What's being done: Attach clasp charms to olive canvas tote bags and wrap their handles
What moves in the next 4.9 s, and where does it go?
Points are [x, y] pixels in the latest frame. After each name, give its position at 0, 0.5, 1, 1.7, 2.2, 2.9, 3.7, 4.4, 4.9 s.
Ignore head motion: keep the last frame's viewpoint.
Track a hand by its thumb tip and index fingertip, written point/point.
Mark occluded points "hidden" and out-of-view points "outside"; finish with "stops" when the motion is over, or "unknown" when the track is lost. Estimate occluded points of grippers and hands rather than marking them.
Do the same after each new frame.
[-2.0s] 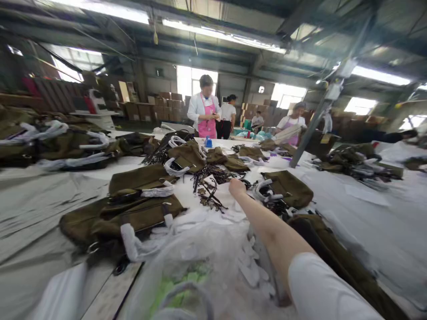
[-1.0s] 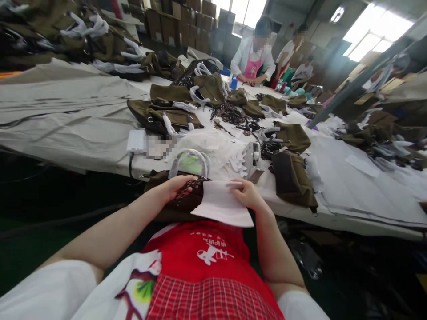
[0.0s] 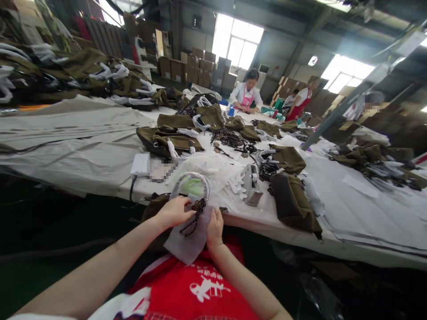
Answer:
olive canvas tote bag: [167, 213] [167, 212] [172, 218] [172, 215] [172, 216] [173, 215] [172, 217] [173, 222] [174, 217]
white wrapping paper sheet: [189, 234] [188, 234] [196, 230] [191, 230] [182, 225] [174, 232] [177, 236] [182, 230] [186, 223]
dark braided cord clasp charm: [194, 216] [190, 221] [199, 210] [187, 232] hidden hidden hidden hidden hidden
left hand: [196, 211]/[192, 207] [200, 203]/[198, 207] [201, 210]/[199, 213] [201, 207]/[199, 211] [200, 199]/[199, 203] [189, 204]/[185, 209] [189, 209]/[194, 202] [198, 208]/[196, 214] unknown
right hand: [213, 209]/[209, 206] [207, 210]/[208, 207] [206, 204]/[205, 211] [197, 218]/[197, 214] [188, 226]/[192, 237] [192, 206]/[192, 211] [196, 205]/[195, 212] [195, 208]/[197, 216] [256, 186]/[254, 190]

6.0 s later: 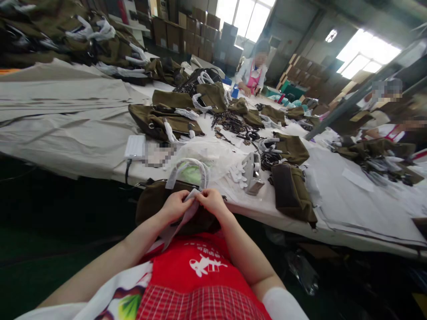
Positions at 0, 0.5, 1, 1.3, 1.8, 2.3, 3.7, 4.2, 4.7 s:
white wrapping paper sheet: [179, 219] [178, 218] [177, 217] [177, 217] [178, 207] [177, 205] [184, 210] [183, 213] [182, 217]

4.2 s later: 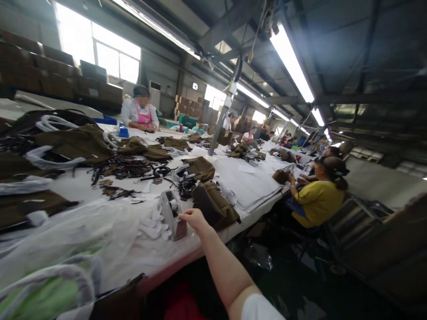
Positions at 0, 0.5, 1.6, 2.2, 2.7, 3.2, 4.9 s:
right hand: [178, 215]/[178, 219] [181, 239]/[182, 246] outside outside [178, 215]/[181, 221] [182, 232]/[187, 236] outside

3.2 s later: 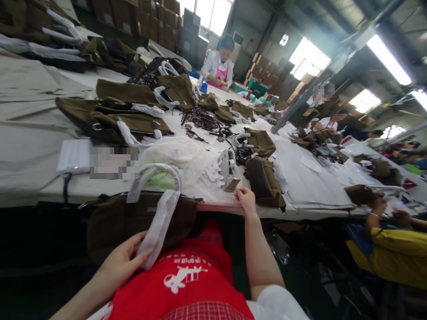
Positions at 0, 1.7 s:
white wrapping paper sheet: [157, 229] [163, 221]
left hand: [156, 248]/[155, 234] [139, 218]/[136, 204]
right hand: [235, 188]/[237, 193] [153, 236]/[152, 227]

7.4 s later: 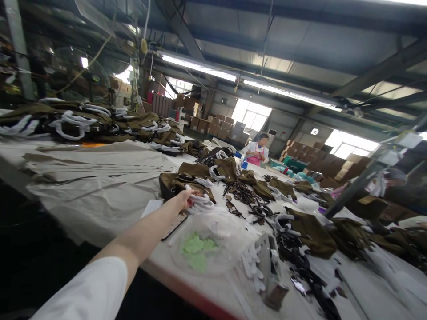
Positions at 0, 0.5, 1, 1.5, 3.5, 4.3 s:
olive canvas tote bag: [185, 188] [184, 186] [181, 264] outside outside outside
left hand: [198, 187]/[200, 190] [215, 149]/[222, 159] unknown

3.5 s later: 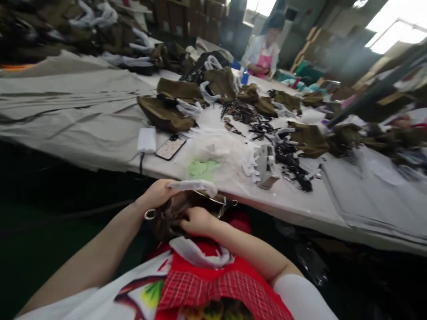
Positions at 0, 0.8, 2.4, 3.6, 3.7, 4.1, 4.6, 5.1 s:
olive canvas tote bag: [187, 220] [182, 221] [194, 201] [185, 214] stops
small green packet: hidden hidden hidden hidden hidden hidden [212, 158] [203, 165]
left hand: [184, 190]/[178, 196] [186, 193]/[178, 200] [174, 191]/[178, 192] [173, 194]/[179, 192] [173, 194]/[179, 192] [175, 194]/[180, 193] [173, 193]/[179, 192] [177, 193]/[180, 193]
right hand: [177, 224]/[178, 224] [183, 211]/[184, 213] unknown

